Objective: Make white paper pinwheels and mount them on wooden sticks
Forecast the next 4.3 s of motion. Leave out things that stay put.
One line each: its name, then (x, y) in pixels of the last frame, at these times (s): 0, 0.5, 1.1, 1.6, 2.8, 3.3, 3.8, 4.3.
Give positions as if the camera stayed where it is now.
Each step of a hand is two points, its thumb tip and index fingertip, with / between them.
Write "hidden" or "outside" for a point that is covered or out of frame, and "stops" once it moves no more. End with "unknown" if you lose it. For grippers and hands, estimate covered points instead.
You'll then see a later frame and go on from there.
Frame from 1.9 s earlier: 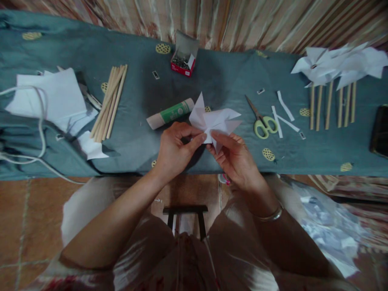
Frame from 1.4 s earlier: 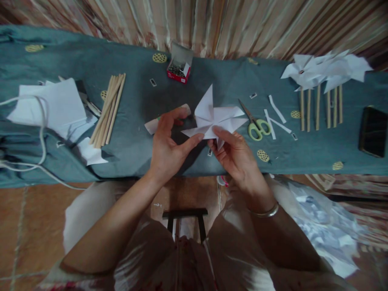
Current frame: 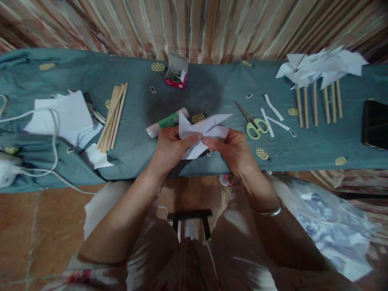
white paper pinwheel: (202, 135) (199, 127) (202, 130) (203, 131) (204, 129) (200, 132) (198, 134) (198, 135)
left hand: (204, 134)/(199, 137) (200, 128)/(196, 129) (205, 132)/(199, 134) (206, 133)/(200, 134) (206, 134)/(202, 132) (206, 136)/(204, 134) (208, 136)/(203, 137) (206, 136)/(202, 137)
right hand: (201, 139)/(206, 140) (208, 142)/(211, 132) (206, 138)/(210, 141) (207, 138)/(212, 142) (218, 126)/(223, 118) (219, 135)/(209, 130) (216, 139)/(203, 135) (216, 141)/(202, 136)

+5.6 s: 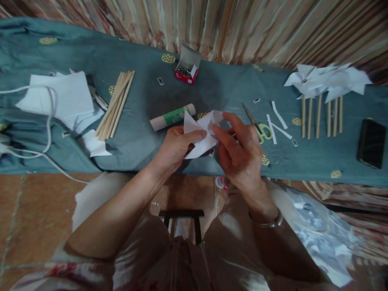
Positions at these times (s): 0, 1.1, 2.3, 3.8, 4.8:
white paper pinwheel: (203, 132) (203, 136) (193, 112) (104, 54) (120, 59)
left hand: (210, 132)/(205, 136) (203, 141)/(200, 142) (196, 114)/(191, 115) (105, 54)/(108, 61) (123, 59)/(125, 64)
right hand: (221, 141)/(210, 130) (203, 140)/(213, 121) (239, 113)/(231, 109) (181, 71)/(179, 72) (188, 72)/(188, 78)

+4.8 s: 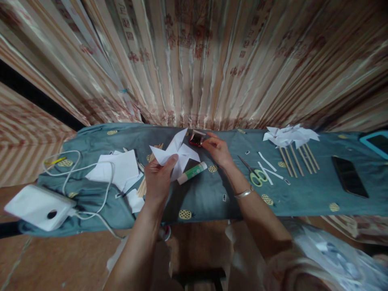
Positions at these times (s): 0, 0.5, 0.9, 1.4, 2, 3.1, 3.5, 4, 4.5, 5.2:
white paper pinwheel: (176, 154) (205, 161) (213, 161) (228, 171) (227, 173) (228, 174) (229, 174) (229, 172) (233, 173) (233, 172)
left hand: (179, 155)/(177, 155) (207, 163)/(204, 163) (216, 163)/(215, 165) (233, 173)/(231, 175) (234, 174)/(231, 177) (233, 177)/(232, 177) (238, 177)/(233, 177) (239, 176)/(233, 176) (240, 177)/(233, 178) (238, 175)/(232, 173)
right hand: (202, 144)/(202, 147) (218, 183)/(215, 184) (225, 182)/(224, 184) (235, 177)/(235, 179) (236, 178)/(236, 179) (237, 179)/(237, 179) (236, 177)/(237, 178) (234, 177)/(239, 167) (237, 176)/(239, 161) (236, 174)/(237, 162)

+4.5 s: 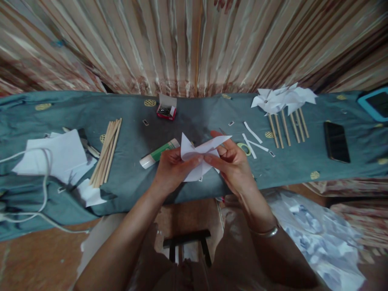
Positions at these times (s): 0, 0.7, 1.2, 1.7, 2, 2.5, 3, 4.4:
right hand: (205, 157)/(211, 136) (204, 155)/(209, 139) (204, 155)/(210, 140) (203, 154)/(209, 141) (202, 155)/(208, 142) (203, 154)/(208, 140) (201, 155)/(205, 143) (203, 155)/(206, 145)

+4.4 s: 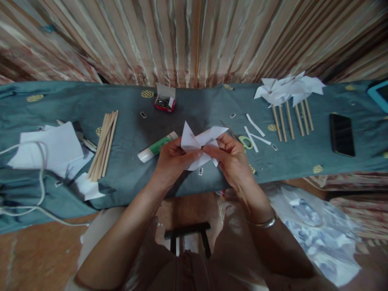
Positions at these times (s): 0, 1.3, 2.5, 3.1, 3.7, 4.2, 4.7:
white paper pinwheel: (201, 145) (199, 150) (194, 148) (197, 147) (197, 146) (206, 154) (194, 204)
metal thumbtack: (201, 148) (199, 151) (195, 149) (199, 147) (199, 146) (208, 154) hidden
wooden stick: (102, 145) (102, 145) (102, 145) (103, 139) (103, 135) (160, 175) (190, 211)
left hand: (208, 154)/(201, 147) (205, 156)/(201, 147) (199, 148)/(194, 141) (128, 125)/(131, 125) (108, 133)/(108, 129) (167, 166)/(166, 162) (197, 208)/(195, 205)
right hand: (203, 147)/(205, 138) (200, 150)/(201, 141) (196, 149)/(200, 140) (200, 146)/(203, 138) (199, 147)/(204, 138) (209, 155)/(211, 144) (198, 206)/(197, 197)

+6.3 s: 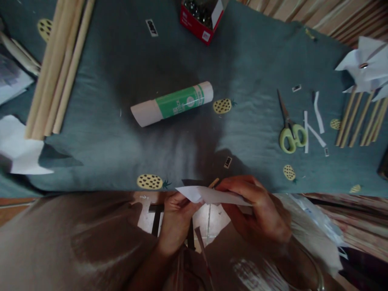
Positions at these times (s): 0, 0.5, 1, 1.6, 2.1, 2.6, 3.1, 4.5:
white paper pinwheel: (209, 195) (210, 194) (209, 192) (210, 177) (212, 181) (214, 180) (211, 176) (214, 186)
wooden stick: (212, 185) (213, 185) (213, 184) (201, 235) (200, 255) (207, 264) (212, 266) (209, 285)
left hand: (210, 203)/(198, 199) (210, 203)/(200, 199) (209, 199)/(202, 195) (213, 211)/(204, 195) (211, 231)/(207, 205) (218, 241)/(209, 208) (220, 239)/(212, 206) (221, 242)/(213, 213)
right hand: (225, 197)/(219, 183) (225, 196)/(222, 183) (222, 191)/(223, 182) (216, 178)/(216, 169) (211, 182)/(222, 170) (209, 180)/(220, 168) (207, 173)/(216, 164) (206, 172)/(214, 170)

